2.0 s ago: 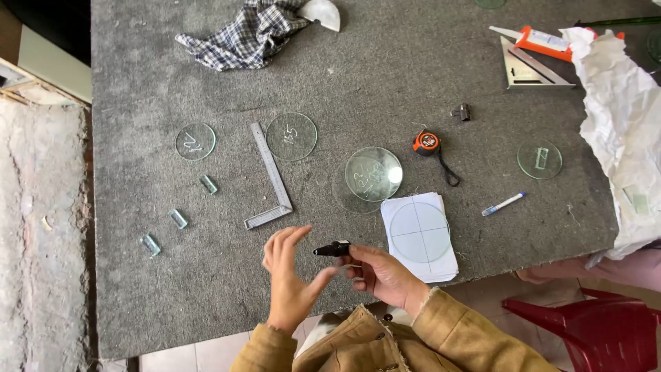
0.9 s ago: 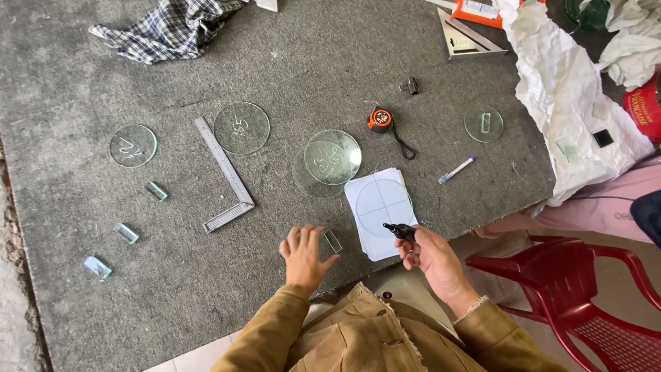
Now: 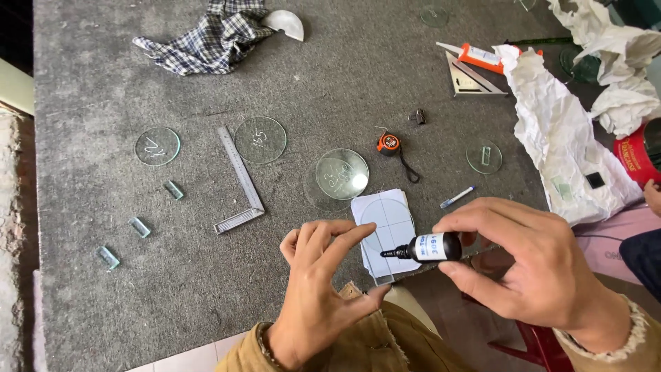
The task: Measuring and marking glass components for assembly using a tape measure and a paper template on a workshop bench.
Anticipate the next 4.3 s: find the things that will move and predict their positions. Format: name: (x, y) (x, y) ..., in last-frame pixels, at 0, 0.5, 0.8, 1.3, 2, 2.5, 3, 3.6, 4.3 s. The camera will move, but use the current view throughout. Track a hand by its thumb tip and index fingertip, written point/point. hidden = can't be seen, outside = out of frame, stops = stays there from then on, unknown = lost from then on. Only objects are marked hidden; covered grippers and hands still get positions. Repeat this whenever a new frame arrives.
small black glue bottle: (430, 248) (411, 262) (405, 255) (401, 251) (402, 248) (401, 247) (402, 246) (401, 249) (411, 244)
small rectangular glass block: (377, 258) (356, 269) (350, 264) (345, 257) (346, 256) stops
left hand: (390, 285)/(372, 229) (376, 292)/(359, 236) (371, 290)/(354, 233) (365, 283)/(350, 228) (367, 281)/(351, 226) (367, 280)/(352, 225) stops
right hand: (443, 261)/(442, 232) (421, 270)/(423, 244) (418, 262)/(418, 241) (412, 256)/(414, 236) (412, 252)/(415, 234) (412, 250)/(412, 231) (415, 251)/(414, 229) (414, 256)/(412, 232) (422, 251)/(425, 225)

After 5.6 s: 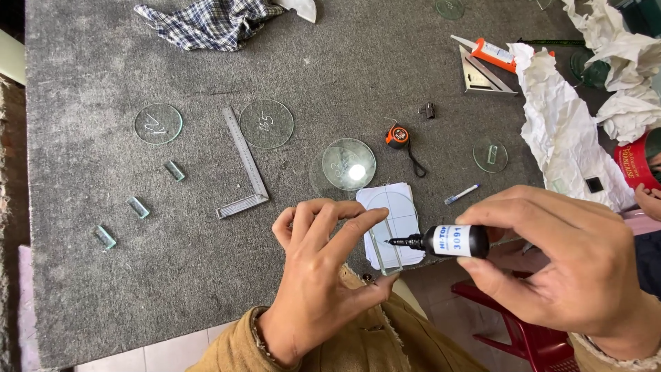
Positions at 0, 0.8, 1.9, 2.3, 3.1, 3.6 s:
small black glue bottle: (449, 241) (395, 244) (309, 262) (222, 267) (231, 271) (234, 270)
black pointed bottle cap: hidden (307, 245) (307, 245) (305, 240) (221, 272) (230, 270)
small rectangular glass block: (385, 246) (322, 234) (267, 251) stops
left hand: (396, 270)/(385, 216) (334, 256)/(315, 211) (317, 272)/(304, 258) (230, 272)/(216, 269) (237, 275)/(222, 273) (236, 282)/(199, 276)
right hand: (464, 248)/(468, 224) (407, 252)/(383, 244) (321, 269)/(300, 266) (310, 248)/(303, 232) (219, 274)/(215, 268) (203, 259)/(205, 229)

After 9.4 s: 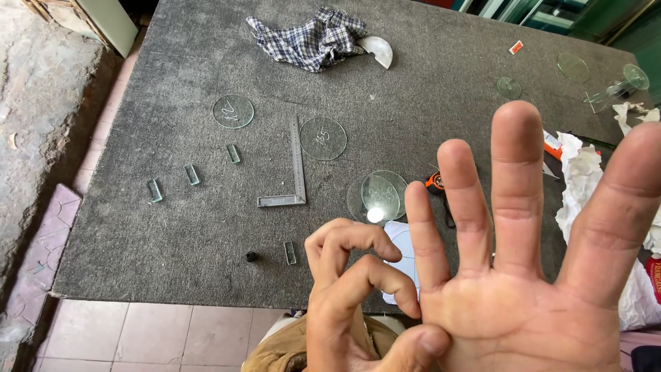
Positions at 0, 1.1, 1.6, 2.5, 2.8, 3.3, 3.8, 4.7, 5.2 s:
left hand: (436, 336)/(413, 312) (439, 340)/(422, 322) (453, 356)/(424, 328) (451, 364)/(427, 332) (453, 359)/(431, 335) (457, 369)/(429, 336) (470, 332)/(468, 350) (465, 326)/(414, 329) (456, 339)/(446, 349)
right hand: outside/(618, 128) (658, 336)/(605, 138) outside/(625, 144) outside/(645, 147) outside/(643, 148) outside/(644, 153) outside/(650, 152) outside/(517, 118) outside/(519, 118)

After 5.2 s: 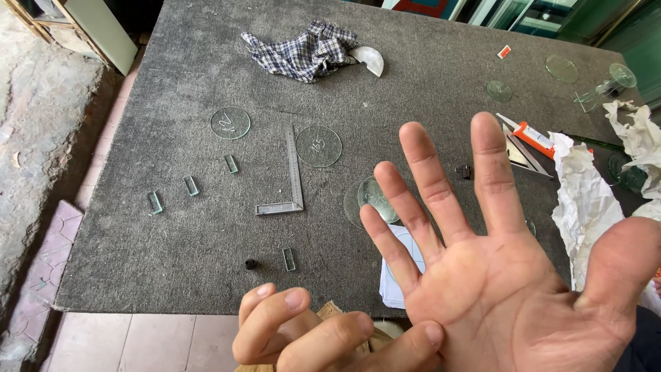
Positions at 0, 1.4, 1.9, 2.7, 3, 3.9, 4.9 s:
small rectangular glass block: (289, 259) (360, 259) (407, 272) (425, 261) (421, 267) (417, 267) (416, 268)
left hand: (433, 325)/(425, 336) (353, 278)/(357, 245) (402, 285)/(414, 253) (408, 275)/(415, 246) (410, 271)/(412, 247) stops
right hand: (639, 229)/(479, 115) (382, 288)/(371, 277) (403, 287)/(394, 281) (418, 270)/(431, 258) stops

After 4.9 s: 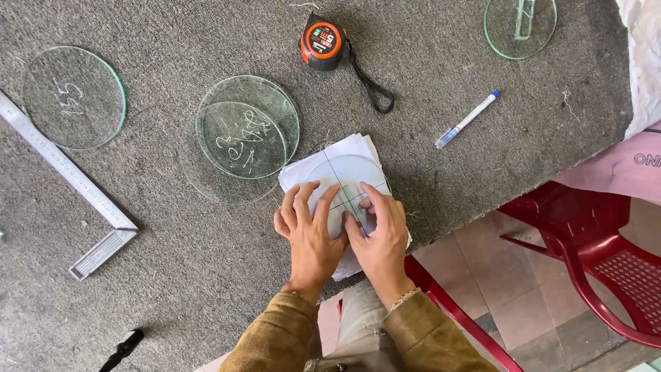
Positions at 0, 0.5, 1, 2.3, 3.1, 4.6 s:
left hand: (344, 216)/(337, 188) (342, 218)/(333, 185) (316, 280)/(274, 240) (362, 218)/(339, 187) stops
right hand: (346, 214)/(361, 185) (343, 217)/(364, 185) (429, 217)/(451, 188) (372, 211)/(370, 203) stops

